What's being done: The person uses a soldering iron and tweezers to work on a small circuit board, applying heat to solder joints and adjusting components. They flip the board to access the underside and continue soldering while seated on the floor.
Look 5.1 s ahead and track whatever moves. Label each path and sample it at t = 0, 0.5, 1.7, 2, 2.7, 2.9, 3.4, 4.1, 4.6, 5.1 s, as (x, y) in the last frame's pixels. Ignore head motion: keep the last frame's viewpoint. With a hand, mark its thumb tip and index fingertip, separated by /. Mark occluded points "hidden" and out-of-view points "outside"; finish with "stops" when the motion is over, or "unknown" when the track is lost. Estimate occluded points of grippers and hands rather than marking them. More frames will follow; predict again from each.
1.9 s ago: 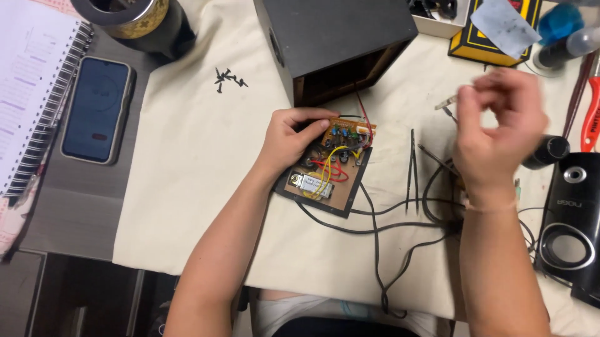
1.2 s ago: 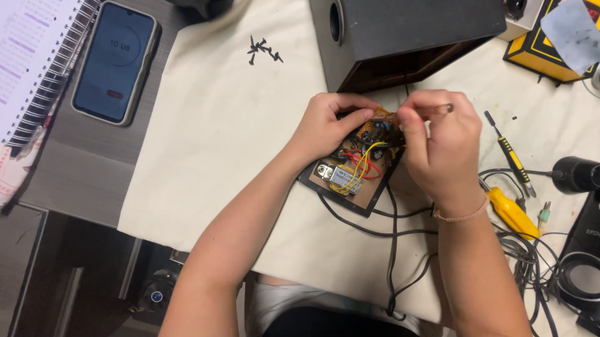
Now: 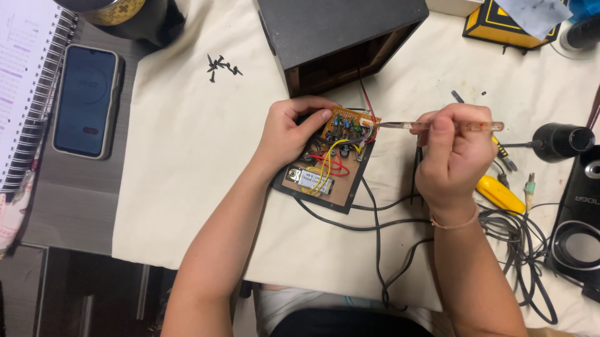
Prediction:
small brush with clear handle: (439, 125) (435, 131) (423, 142) (424, 138) (373, 168) (383, 166) (363, 167) (362, 188) (378, 176) (373, 183)
right hand: (448, 116)/(440, 121) (447, 116)/(441, 123) (420, 132)/(418, 139) (425, 129)/(422, 135) (373, 168)/(362, 160) (376, 158)/(364, 154) (348, 161)/(345, 157) (349, 183)/(345, 170) (367, 170)/(360, 163) (370, 190)/(365, 180)

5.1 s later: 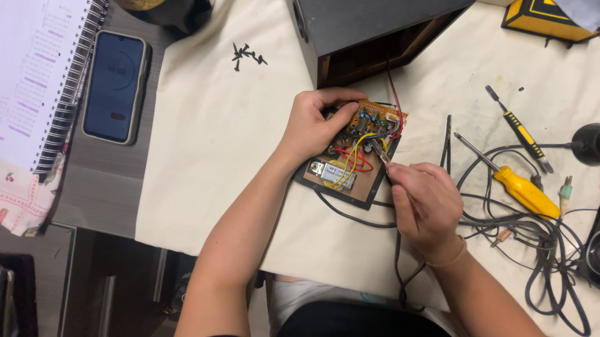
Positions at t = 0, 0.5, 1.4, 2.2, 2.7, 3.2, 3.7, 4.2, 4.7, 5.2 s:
small brush with clear handle: (398, 178) (406, 190) (442, 168) (476, 147) (420, 142) (412, 171) (416, 177) (417, 174) (453, 167) (415, 145)
small circuit board: (376, 123) (377, 120) (378, 121) (375, 121) (373, 127) (366, 138) (359, 130) (350, 130) (336, 122) (331, 106)
speaker back panel with transformer: (345, 168) (345, 168) (345, 168) (345, 168) (350, 163) (328, 168) (327, 163) (333, 177) (330, 169) (330, 169)
left hand: (356, 104)/(365, 93) (356, 103)/(366, 93) (357, 103)/(367, 93) (355, 106)/(366, 96) (386, 208)/(342, 145) (368, 206)/(338, 159) (362, 150)/(356, 148) (333, 144)/(338, 142) (313, 109)/(317, 111) (302, 97)/(307, 83)
right hand: (395, 186)/(390, 175) (402, 194)/(399, 184) (452, 165)/(436, 162) (479, 159)/(463, 152) (410, 153)/(411, 152) (404, 175)/(401, 175) (408, 182)/(403, 182) (407, 182)/(406, 183) (431, 186)/(430, 180) (411, 152)/(414, 142)

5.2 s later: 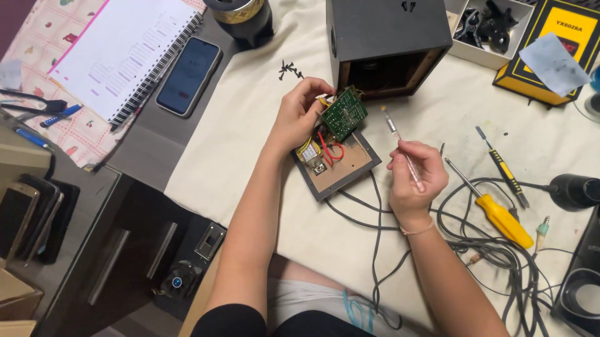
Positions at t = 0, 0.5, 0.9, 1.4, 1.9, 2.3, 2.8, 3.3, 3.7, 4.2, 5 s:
small brush with clear handle: (402, 148) (388, 151) (409, 136) (397, 147) (358, 167) (364, 162) (370, 162) (365, 159) (369, 156) (375, 144) (359, 154)
left hand: (322, 101)/(328, 90) (326, 99)/(330, 78) (319, 109)/(334, 82) stops
right hand: (398, 153)/(402, 145) (384, 152)/(383, 149) (404, 137)/(403, 134) (399, 143)/(395, 143) (357, 164)/(354, 165) (369, 163)/(364, 165) (371, 161)/(365, 164) (370, 161)/(367, 163) (373, 155)/(369, 156) (376, 149)/(372, 148) (362, 153)/(353, 145)

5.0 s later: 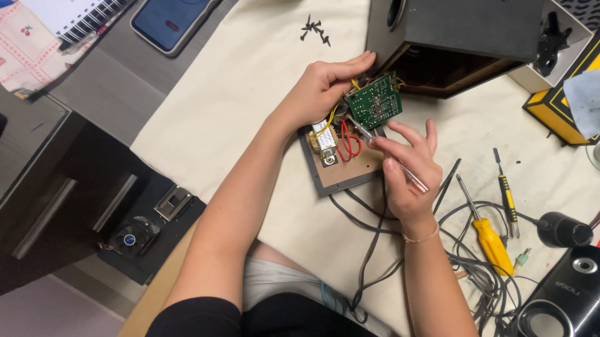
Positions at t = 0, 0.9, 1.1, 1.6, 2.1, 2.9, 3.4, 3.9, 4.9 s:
small brush with clear handle: (388, 154) (400, 137) (421, 129) (396, 136) (424, 125) (394, 138) (419, 135) (415, 148) (418, 134)
right hand: (393, 156)/(382, 142) (406, 141)/(396, 126) (418, 134)/(409, 118) (403, 139)/(390, 127) (422, 128)/(413, 112) (398, 141)/(392, 124) (415, 140)/(411, 119) (412, 147)/(407, 131) (415, 134)/(409, 122)

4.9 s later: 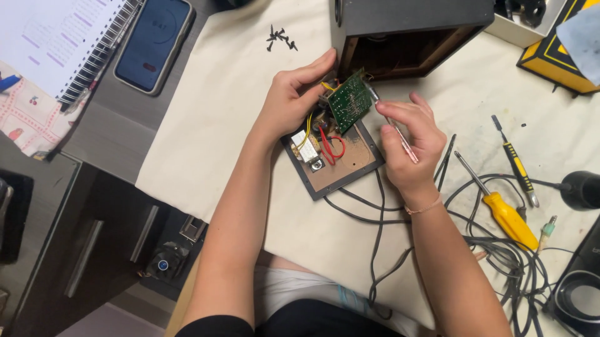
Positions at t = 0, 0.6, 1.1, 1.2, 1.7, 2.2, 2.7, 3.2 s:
small brush with clear handle: (392, 124) (400, 131) (396, 130) (401, 132) (405, 135) (408, 133) (399, 144) (434, 140)
right hand: (389, 125)/(381, 113) (397, 135)/(384, 124) (396, 136)/(382, 126) (399, 139)/(385, 128) (404, 143)/(391, 131) (405, 138)/(395, 126) (399, 148)/(387, 133) (430, 139)/(428, 132)

